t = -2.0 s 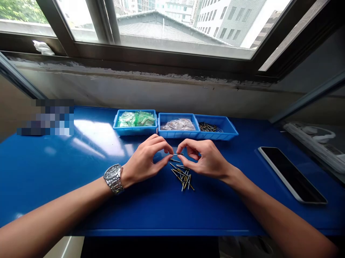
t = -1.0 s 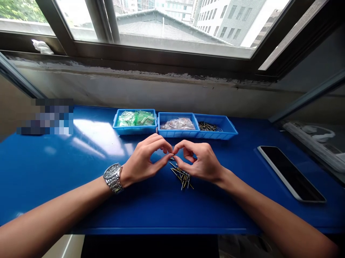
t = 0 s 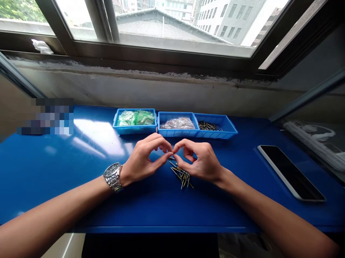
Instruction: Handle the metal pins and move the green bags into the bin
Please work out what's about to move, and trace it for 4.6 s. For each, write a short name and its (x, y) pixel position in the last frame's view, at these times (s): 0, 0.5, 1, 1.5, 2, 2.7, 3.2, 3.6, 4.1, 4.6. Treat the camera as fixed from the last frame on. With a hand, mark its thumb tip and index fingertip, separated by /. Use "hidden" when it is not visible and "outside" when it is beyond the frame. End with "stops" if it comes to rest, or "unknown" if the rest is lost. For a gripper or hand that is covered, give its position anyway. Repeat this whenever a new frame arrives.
metal pin with brass sleeve: (174, 153) (175, 154) (173, 153) (177, 153) (205, 124) hidden hidden hidden hidden hidden
metal pin with brass sleeve: (174, 159) (174, 159) (174, 159) (174, 159) (174, 159) (173, 160) (173, 152) (173, 152) (174, 153) (173, 149)
left hand: (172, 153)/(172, 153) (172, 156)/(174, 157) (171, 153)/(172, 153) (172, 154)/(172, 156) (169, 147)/(171, 148) (169, 148)/(171, 150) (170, 153)/(172, 148) (171, 151)/(171, 151) (172, 155)/(173, 154) (170, 150)/(172, 149)
right hand: (176, 157)/(174, 154) (176, 158)/(176, 154) (176, 158)/(175, 154) (178, 157)/(177, 154) (206, 126)/(207, 124) (180, 161)/(181, 162) (178, 154)/(178, 153) (176, 155)/(176, 154) stops

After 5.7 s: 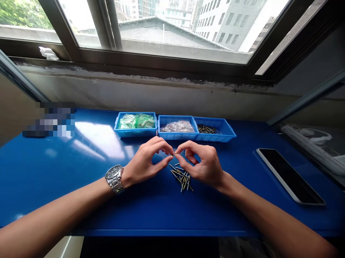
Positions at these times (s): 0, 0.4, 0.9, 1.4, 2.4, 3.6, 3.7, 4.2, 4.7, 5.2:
metal pin with brass sleeve: (180, 165) (180, 165) (180, 165) (180, 165) (180, 165) (173, 155) (172, 157) (172, 155) (174, 157) (172, 152)
right hand: (177, 156)/(177, 156) (178, 155)/(178, 155) (177, 155)/(177, 155) (177, 160)/(176, 158) (184, 167)/(183, 162) (175, 158)/(175, 155) (174, 161)/(173, 158) (174, 159)/(173, 156) (176, 160)/(174, 157) (176, 157)/(175, 154)

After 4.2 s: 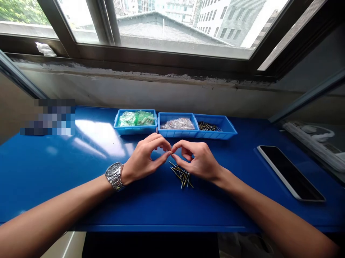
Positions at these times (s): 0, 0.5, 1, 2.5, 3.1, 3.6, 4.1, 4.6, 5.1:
metal pin with brass sleeve: hidden hidden hidden hidden (183, 166) (184, 167) (179, 157) (176, 155) (175, 153)
left hand: (170, 151)/(171, 153) (173, 156)/(174, 156) (170, 150)/(170, 151) (171, 152)/(172, 153) (170, 149)/(173, 150) (170, 152)/(174, 155) (175, 159)/(175, 156) (172, 155)/(172, 157) (172, 154)/(172, 155)
right hand: (175, 156)/(173, 153) (176, 158)/(174, 154) (176, 154)/(175, 152) (175, 158)/(174, 155) (196, 138)/(196, 138) (187, 168)/(189, 168) (184, 161)/(184, 160) (181, 158)/(179, 156) (179, 156)/(179, 154)

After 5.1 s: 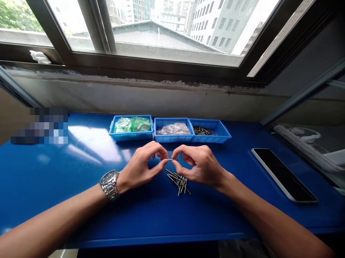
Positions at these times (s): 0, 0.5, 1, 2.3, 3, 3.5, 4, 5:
metal pin with brass sleeve: (170, 159) (171, 161) (169, 159) (171, 160) (197, 132) hidden hidden hidden
metal pin with brass sleeve: hidden hidden hidden hidden (182, 179) (182, 179) (183, 178) (171, 161)
left hand: (167, 160)/(167, 161) (168, 162)/(168, 163) (167, 160)/(167, 161) (168, 161)/(168, 162) (165, 154)/(167, 153) (166, 157)/(169, 156) (166, 159)/(170, 158) (168, 162)/(169, 161)
right hand: (175, 162)/(174, 160) (173, 164)/(171, 160) (173, 164)/(171, 161) (172, 163)/(171, 160) (196, 135)/(195, 133) (185, 177)/(191, 177) (188, 180)/(191, 183) (178, 164)/(179, 165)

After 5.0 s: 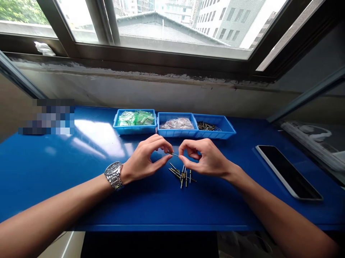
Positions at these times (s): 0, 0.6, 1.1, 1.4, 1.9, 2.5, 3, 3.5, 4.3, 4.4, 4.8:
left hand: (171, 155)/(172, 154) (173, 158)/(174, 158) (170, 153)/(172, 152) (172, 155)/(173, 154) (170, 151)/(173, 150) (172, 155)/(174, 154) (170, 151)/(171, 149) (170, 151)/(172, 150) (168, 148)/(172, 146) (168, 148)/(173, 146) (170, 151)/(174, 150)
right hand: (181, 157)/(182, 159) (177, 158)/(176, 158) (174, 156)/(174, 154) (176, 155)/(176, 154) (175, 155)/(173, 154) (177, 154)/(177, 154) (175, 153)/(175, 152) (177, 152)/(178, 151) (192, 145)/(190, 145) (187, 163)/(185, 162) (187, 166)/(190, 170)

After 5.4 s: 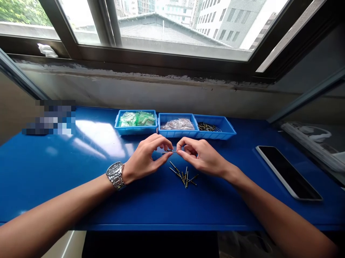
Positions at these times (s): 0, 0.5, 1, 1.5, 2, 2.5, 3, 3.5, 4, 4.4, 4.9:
metal pin with brass sleeve: (175, 151) (174, 150) (174, 150) (175, 151) (173, 150) (174, 153) (172, 151) (173, 156) (183, 139) hidden hidden
metal pin with brass sleeve: (168, 152) (170, 149) (172, 145) (171, 151) (167, 152) (168, 156) (167, 152) (167, 154) stops
left hand: (172, 153)/(173, 150) (172, 152)/(173, 150) (170, 151)/(172, 150) (172, 153)/(173, 151) (171, 152)/(172, 149) (173, 155)/(174, 155) (171, 152)/(173, 151) (174, 157)/(175, 157) (169, 147)/(172, 143) stops
right hand: (177, 153)/(179, 154) (177, 153)/(177, 151) (177, 153)/(177, 151) (177, 154)/(178, 152) (177, 153)/(176, 153) (176, 156)/(176, 155) (175, 155)/(173, 154) (175, 158)/(175, 157) (186, 142)/(186, 143) (194, 134)/(194, 134) (173, 155)/(173, 154)

